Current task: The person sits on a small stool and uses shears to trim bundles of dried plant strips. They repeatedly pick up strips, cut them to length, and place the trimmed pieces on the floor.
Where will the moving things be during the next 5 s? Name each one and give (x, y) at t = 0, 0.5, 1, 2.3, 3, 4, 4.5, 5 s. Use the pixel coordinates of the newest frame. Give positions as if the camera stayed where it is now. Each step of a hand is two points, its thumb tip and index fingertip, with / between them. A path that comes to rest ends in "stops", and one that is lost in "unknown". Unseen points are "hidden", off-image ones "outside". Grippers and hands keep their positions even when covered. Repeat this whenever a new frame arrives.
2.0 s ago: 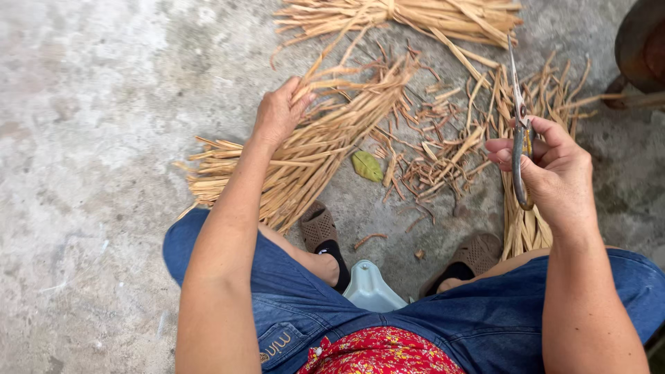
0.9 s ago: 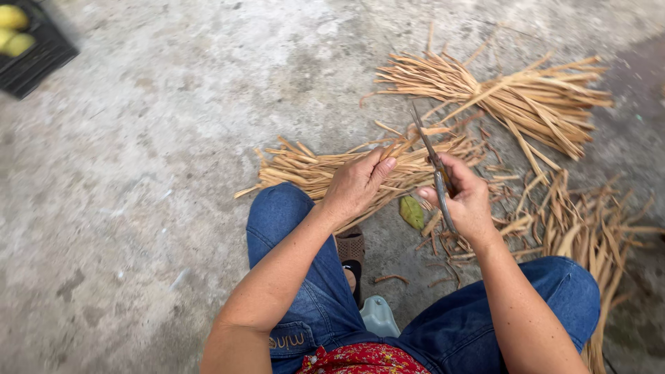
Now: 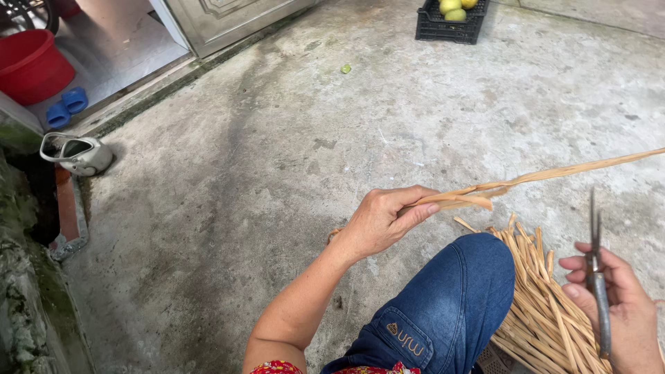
metal shears: (595, 270) (588, 281) outside outside outside outside outside outside
small bunch of dried plant strips: (442, 198) (446, 211) (597, 257) outside outside outside outside hidden
left hand: (437, 210)/(441, 197) (439, 222)/(447, 209) (586, 264)/(602, 257) outside outside outside (594, 357)/(600, 340) (540, 362)/(595, 359)
right hand: (565, 285)/(581, 248) (561, 299)/(577, 256) outside outside outside outside outside outside

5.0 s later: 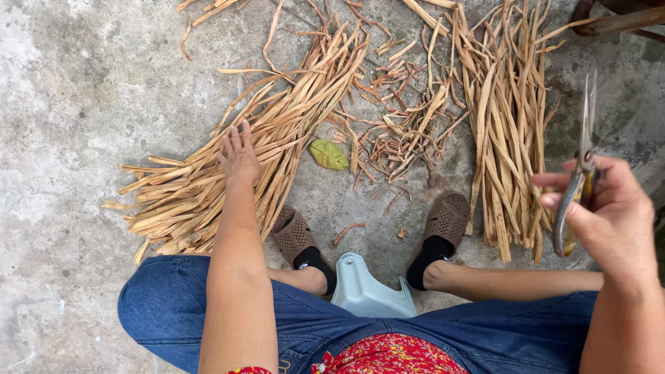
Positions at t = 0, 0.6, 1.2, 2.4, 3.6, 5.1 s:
metal shears: (583, 166) (517, 141) (465, 144) (398, 133) (347, 196) (477, 153)
thick bunch of dried plant strips: hidden (233, 117) (139, 157) (163, 159) (214, 110) (264, 158)
left hand: (262, 166)/(243, 119) (236, 138)/(228, 125) (110, 123)/(112, 109) (98, 132)/(86, 108) (194, 88)/(205, 67) (264, 165)/(306, 148)
right hand: (549, 192)/(572, 167) (491, 176)/(507, 148) (448, 173)/(453, 144) (373, 164)/(393, 144) (333, 222)/(334, 200) (439, 183)/(450, 128)

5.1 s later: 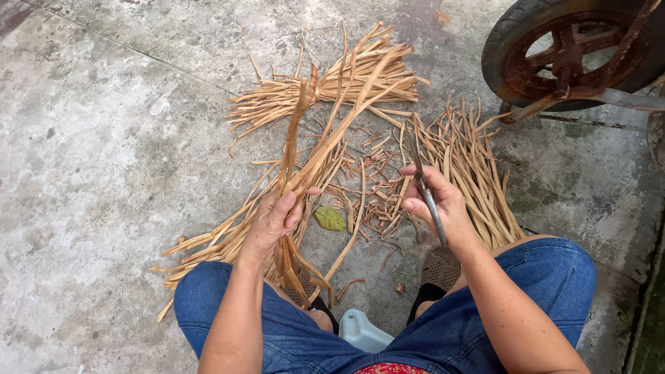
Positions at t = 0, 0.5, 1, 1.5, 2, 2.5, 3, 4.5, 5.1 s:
metal shears: (422, 183) (394, 186) (399, 190) (412, 192) (416, 189) (411, 197) (412, 206) (432, 184) (414, 188)
thick bunch of dried plant strips: (291, 192) (309, 202) (316, 206) (296, 217) (314, 232) (295, 227) (294, 236) (258, 233) (276, 237)
left hand: (291, 191)/(317, 190) (319, 210)/(323, 203) (327, 214)/(325, 207) (305, 223)/(303, 208) (312, 245)/(318, 218) (302, 238)/(300, 222) (300, 248)/(301, 230) (267, 243)/(266, 240) (285, 248)/(288, 245)
right hand: (402, 203)/(404, 172) (376, 211)/(390, 173) (382, 214)/(394, 182) (395, 209)/(395, 184) (401, 206)/(404, 188) (400, 220)/(399, 200) (397, 227)/(394, 202) (423, 197)/(416, 192) (414, 199)/(401, 202)

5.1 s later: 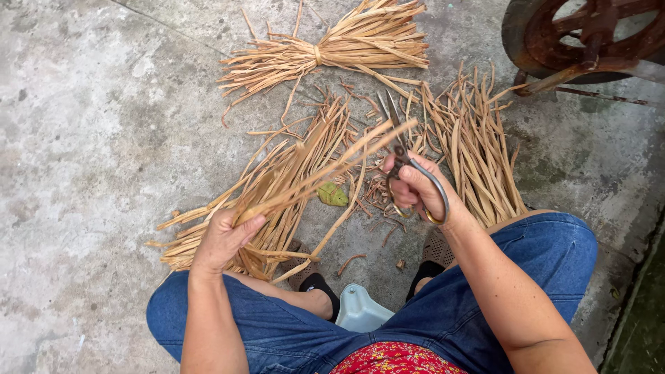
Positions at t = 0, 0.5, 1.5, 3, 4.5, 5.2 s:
metal shears: (402, 156) (356, 185) (472, 121) (545, 131) (351, 192) (362, 179)
thick bunch of dried plant strips: (255, 208) (216, 191) (452, 114) (457, 169) hidden hidden
bunch of long dried plant strips: hidden hidden hidden hidden (296, 176) (311, 179)
left hand: (262, 220)/(266, 217) (206, 180)/(239, 171) (264, 165)/(252, 138) (288, 230)/(280, 227) (300, 188)/(300, 149) (318, 195)/(329, 173)
right hand: (401, 168)/(388, 172) (347, 219)/(340, 184) (438, 135)/(451, 118) (534, 128)/(532, 130) (334, 222)/(333, 196) (342, 209)/(344, 189)

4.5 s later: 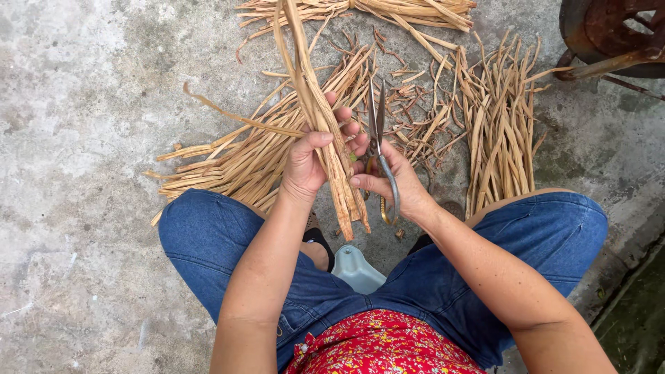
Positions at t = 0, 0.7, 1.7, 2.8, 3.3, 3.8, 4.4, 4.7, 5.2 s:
metal shears: (377, 152) (390, 141) (371, 155) (352, 186) (390, 150) (413, 121) (417, 126) (402, 127) (400, 126)
bunch of long dried plant strips: (324, 125) (338, 131) (328, 133) (298, 104) (264, 77) (325, 115) (324, 116) (318, 110) (332, 120)
left hand: (327, 138)/(332, 96) (343, 149)/(359, 128) (329, 145)/(338, 132) (312, 90)/(308, 82) (263, 73)/(287, 76) (333, 123)/(340, 113) (331, 127)/(330, 108) (322, 118)/(320, 92) (335, 129)/(337, 100)
right hand: (354, 181)/(357, 153) (363, 168)/(368, 148) (350, 187)/(349, 164) (338, 209)/(344, 189) (370, 158)/(375, 146) (393, 145)/(402, 113) (398, 143)/(402, 122) (386, 152)/(405, 122) (386, 148)/(403, 120)

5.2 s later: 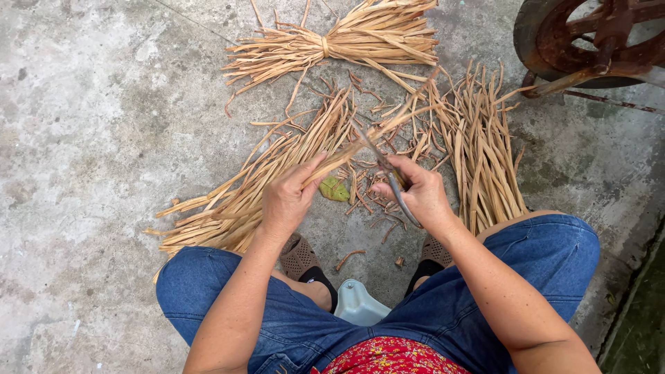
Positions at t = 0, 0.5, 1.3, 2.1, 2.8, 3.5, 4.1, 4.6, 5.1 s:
metal shears: (386, 166) (418, 161) (441, 152) (375, 196) (359, 183) (361, 184) (358, 183) (366, 185) (392, 203)
bunch of long dried plant strips: (322, 169) (318, 175) (292, 159) (293, 161) (295, 161) (298, 160) (301, 163) (293, 162) (352, 150)
left hand: (326, 177)/(324, 151) (321, 186)/(322, 160) (296, 166)/(306, 156) (304, 164)/(316, 162) (305, 166)/(310, 153) (301, 163)/(313, 184) (306, 165)/(320, 181) (305, 158)/(317, 162) (355, 163)/(355, 141)
right hand: (376, 188)/(387, 160) (398, 169)/(405, 148) (419, 161)/(425, 146) (359, 213)/(364, 187) (346, 204)/(355, 175) (346, 203)/(355, 171) (346, 204)/(355, 178) (340, 212)/(351, 177) (373, 210)/(382, 189)

